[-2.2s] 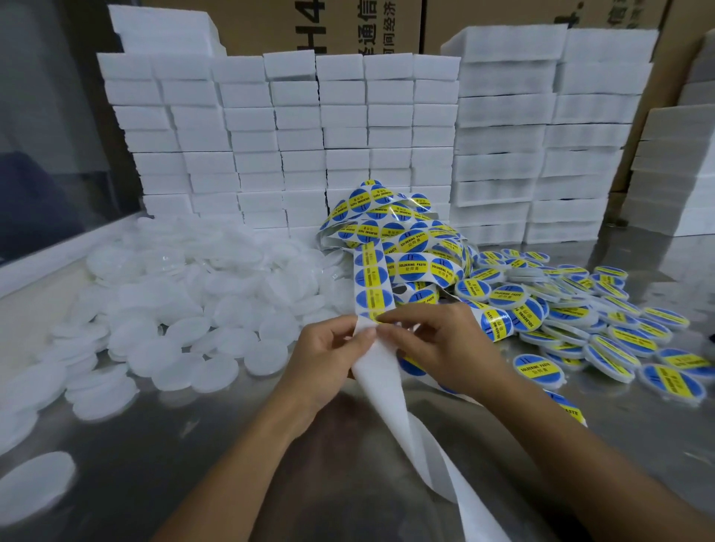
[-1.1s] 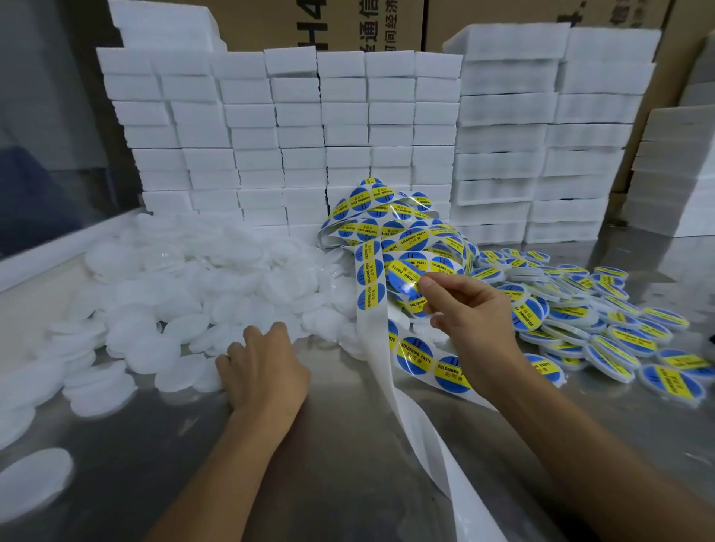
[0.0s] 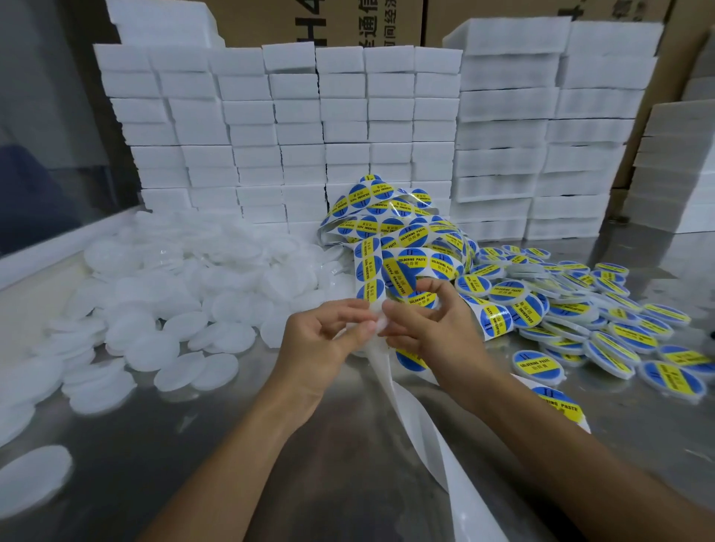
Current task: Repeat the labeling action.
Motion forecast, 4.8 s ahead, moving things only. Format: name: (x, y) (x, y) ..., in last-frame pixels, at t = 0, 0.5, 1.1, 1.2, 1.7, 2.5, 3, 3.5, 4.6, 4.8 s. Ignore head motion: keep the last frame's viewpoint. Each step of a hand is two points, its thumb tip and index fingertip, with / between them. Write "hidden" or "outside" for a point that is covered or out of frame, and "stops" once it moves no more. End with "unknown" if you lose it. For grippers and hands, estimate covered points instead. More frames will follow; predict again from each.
white round lid: (371, 322) (365, 306) (366, 307) (367, 307) (367, 307) (376, 304) (382, 310) (391, 315) (389, 320) (381, 327)
round blue and yellow label: (400, 277) (406, 270) (374, 302) (372, 304) (371, 306) (377, 304) (383, 310) (392, 316) (388, 321) (380, 328)
left hand: (384, 322)/(382, 311) (351, 316)/(345, 300) (354, 314)/(347, 306) (355, 314)/(347, 306) (355, 313)/(348, 306) (371, 324)/(358, 313) (383, 320)/(379, 296) (386, 327)/(391, 301) (366, 316)/(364, 310) (353, 305)/(351, 311)
right hand: (383, 301)/(407, 286) (401, 291)/(413, 282) (389, 302)/(388, 303) (388, 303)/(387, 304) (387, 306)/(388, 307) (383, 306)/(403, 280) (386, 294)/(385, 305) (389, 291)/(401, 320) (376, 316)/(376, 294) (376, 323)/(374, 302)

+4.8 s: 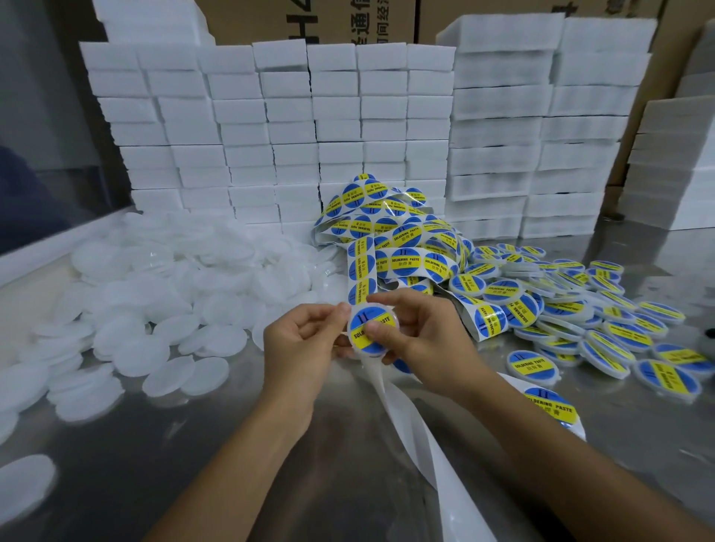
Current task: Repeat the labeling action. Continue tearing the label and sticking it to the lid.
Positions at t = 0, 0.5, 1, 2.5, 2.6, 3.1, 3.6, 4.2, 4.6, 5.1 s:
long white backing strip of labels: (372, 367) (367, 335) (360, 335) (378, 341) (377, 342) (374, 354) (373, 340) stops
white round lid: (372, 330) (495, 249) hidden hidden hidden hidden hidden hidden hidden hidden
round blue and yellow label: (372, 330) (495, 248) hidden hidden hidden hidden hidden hidden hidden hidden
white round lid: (266, 334) (266, 334) (266, 334) (266, 334) (266, 334) (266, 334) (272, 324) (309, 322) (334, 320) (357, 312)
round blue and yellow label: (362, 292) (360, 297) (359, 301) (373, 303) (372, 304) (375, 307) (416, 285) (411, 286) (415, 282) (372, 309)
round blue and yellow label: (361, 268) (360, 271) (359, 276) (375, 278) (373, 278) (374, 282) (367, 278) stops
left hand: (344, 306)/(343, 313) (396, 353)/(361, 327) (372, 353)/(346, 315) (367, 335)/(382, 324) (364, 334)/(380, 325) (368, 340)/(381, 327) (307, 330)/(298, 316) (291, 329)/(292, 336) (322, 329)/(317, 313) (342, 320)/(337, 311)
right hand: (368, 324)/(366, 303) (491, 246)/(502, 237) (512, 250)/(521, 245) (376, 318)/(376, 315) (378, 316)/(379, 314) (382, 315)/(389, 322) (434, 287)/(426, 294) (424, 299)/(434, 276) (422, 290)/(424, 291) (390, 310)/(388, 310)

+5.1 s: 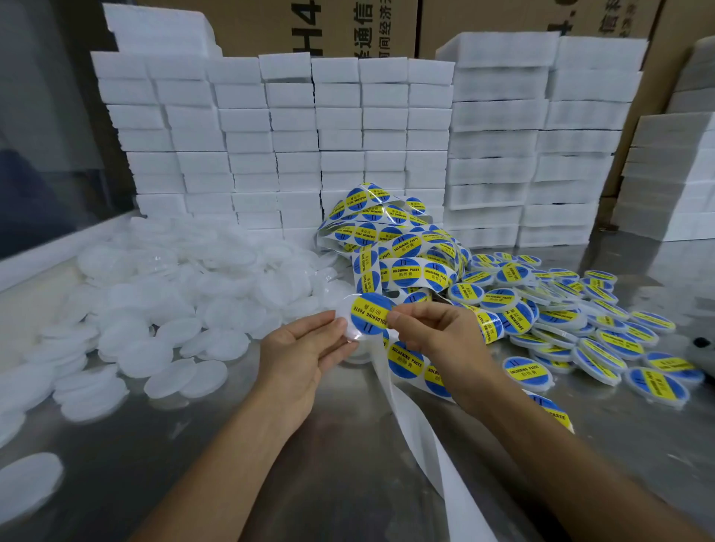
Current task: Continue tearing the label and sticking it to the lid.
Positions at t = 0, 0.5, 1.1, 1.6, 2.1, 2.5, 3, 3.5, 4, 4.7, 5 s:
long white backing strip of labels: (377, 351) (377, 351) (377, 351) (377, 351) (377, 351) (377, 351) (377, 351) (383, 329) (390, 329) (376, 333) (377, 342)
white round lid: (357, 317) (364, 323) (375, 328) (382, 323) (391, 330) (373, 323) (455, 292) (471, 293) stops
round blue and yellow label: (372, 314) (368, 322) (376, 328) (383, 323) (392, 330) (373, 322) (455, 291) (471, 292) stops
round blue and yellow label: (368, 283) (368, 283) (368, 283) (368, 283) (368, 283) (368, 283) (368, 283) (370, 281) (370, 282) (363, 288) (371, 304)
left hand: (343, 325)/(338, 316) (350, 327)/(346, 320) (363, 332)/(356, 320) (368, 331)/(371, 313) (380, 332)/(389, 314) (353, 319)/(366, 320) (365, 340)/(360, 339) (370, 344)/(365, 346) (377, 347)/(377, 340) (351, 325)/(357, 323) (361, 351)/(378, 330)
right hand: (389, 315)/(387, 316) (384, 322)/(385, 321) (386, 327)/(389, 330) (396, 307)/(391, 318) (394, 302)/(399, 334) (367, 328)/(379, 296) (437, 299)/(454, 276) (486, 288)/(490, 292) (369, 323)/(380, 295) (379, 340)/(371, 309) (380, 326)/(376, 317)

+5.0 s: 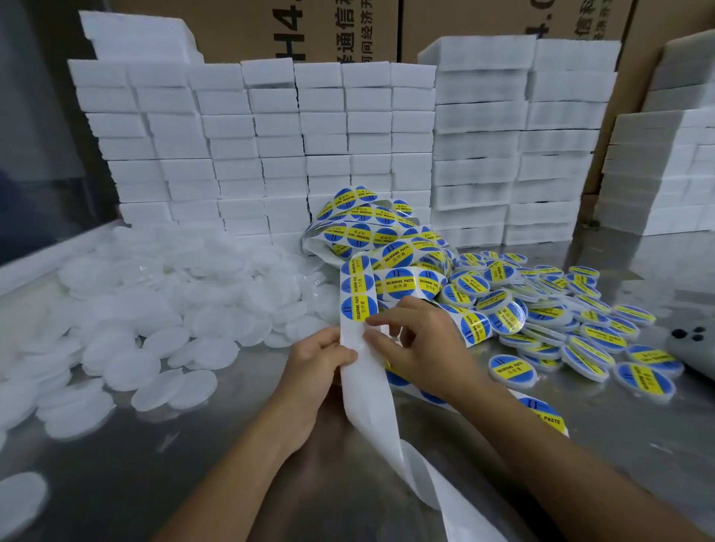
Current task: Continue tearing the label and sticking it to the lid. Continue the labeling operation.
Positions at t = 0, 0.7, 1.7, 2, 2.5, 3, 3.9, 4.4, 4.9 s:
white round lid: (416, 336) (416, 336) (416, 336) (431, 337) (445, 349) (441, 328) (377, 312) (359, 307) (365, 313)
round blue and yellow label: (359, 308) (362, 316) (427, 288) (436, 285) (431, 283) (440, 264) (401, 261) (417, 278) (377, 303)
left hand: (351, 355)/(367, 333) (355, 371)/(384, 343) (384, 325)/(388, 322) (431, 342)/(418, 336) (448, 356)/(438, 348) (449, 338)/(439, 322) (365, 317)/(356, 302) (348, 317)/(342, 311) (355, 317)/(347, 310)
right hand: (368, 329)/(365, 321) (368, 326)/(371, 324) (446, 292)/(438, 296) (443, 296)/(439, 296) (440, 292)/(439, 289) (435, 282)/(446, 265) (399, 304)/(408, 271) (429, 286)/(431, 277) (393, 302)/(394, 303)

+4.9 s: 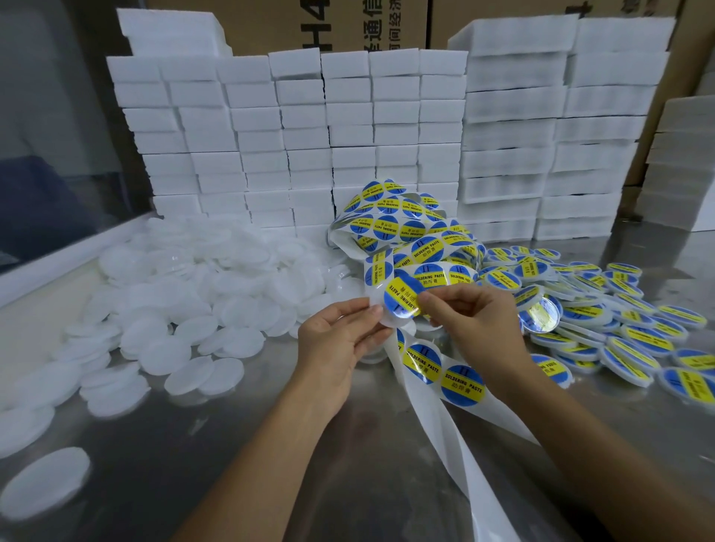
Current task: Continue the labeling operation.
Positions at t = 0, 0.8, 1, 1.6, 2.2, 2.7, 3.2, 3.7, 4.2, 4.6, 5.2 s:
long white backing strip of labels: (393, 346) (393, 346) (393, 346) (393, 346) (393, 346) (393, 346) (393, 346) (393, 346) (399, 318) (388, 314) (421, 324)
white round lid: (391, 306) (398, 308) (404, 309) (402, 299) (422, 314) (402, 316) (396, 322) (401, 313) (499, 266) hidden hidden
round blue and yellow label: (404, 296) (401, 306) (408, 308) (403, 297) (424, 314) (402, 316) (397, 323) (402, 314) (499, 265) hidden hidden
left hand: (380, 310)/(372, 303) (390, 314)/(380, 308) (399, 318)/(390, 310) (409, 315)/(395, 314) (429, 334)/(414, 327) (388, 313)/(386, 305) (387, 298)/(388, 303) (385, 310)/(381, 301) (398, 319)/(376, 309) (396, 332)/(378, 310) (420, 355)/(431, 307)
right hand: (421, 296)/(421, 297) (417, 301)/(416, 302) (418, 301)/(419, 303) (410, 300)/(408, 296) (429, 285)/(435, 316) (416, 295)/(420, 317) (412, 303)/(403, 295) (398, 318)/(404, 287) (478, 264)/(486, 262) (493, 260)/(499, 255) (401, 298)/(411, 237)

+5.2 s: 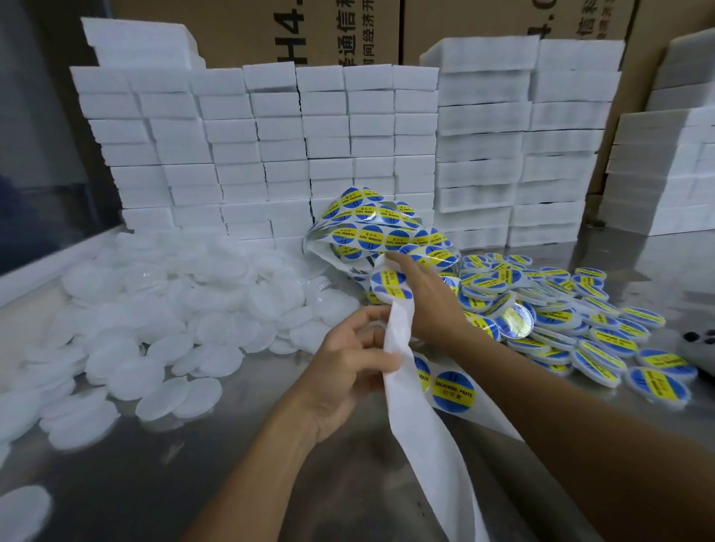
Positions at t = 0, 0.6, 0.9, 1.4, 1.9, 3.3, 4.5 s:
long white backing strip of labels: (399, 341) (391, 367) (383, 388) (392, 393) (391, 392) (394, 354) (401, 365)
round blue and yellow label: hidden hidden (437, 302) (399, 309) (394, 323) (403, 273) (383, 297)
left hand: (401, 368)/(410, 318) (382, 306)/(404, 321) (379, 347)/(381, 336) (379, 348)/(382, 341) (379, 341)/(378, 337) (363, 310)/(375, 326) (366, 317)/(375, 318)
right hand: (381, 308)/(389, 248) (396, 302)/(395, 253) (421, 279)/(401, 275) (420, 262)/(420, 272) (400, 311)/(403, 304) (391, 312)/(411, 263) (382, 325)/(381, 319)

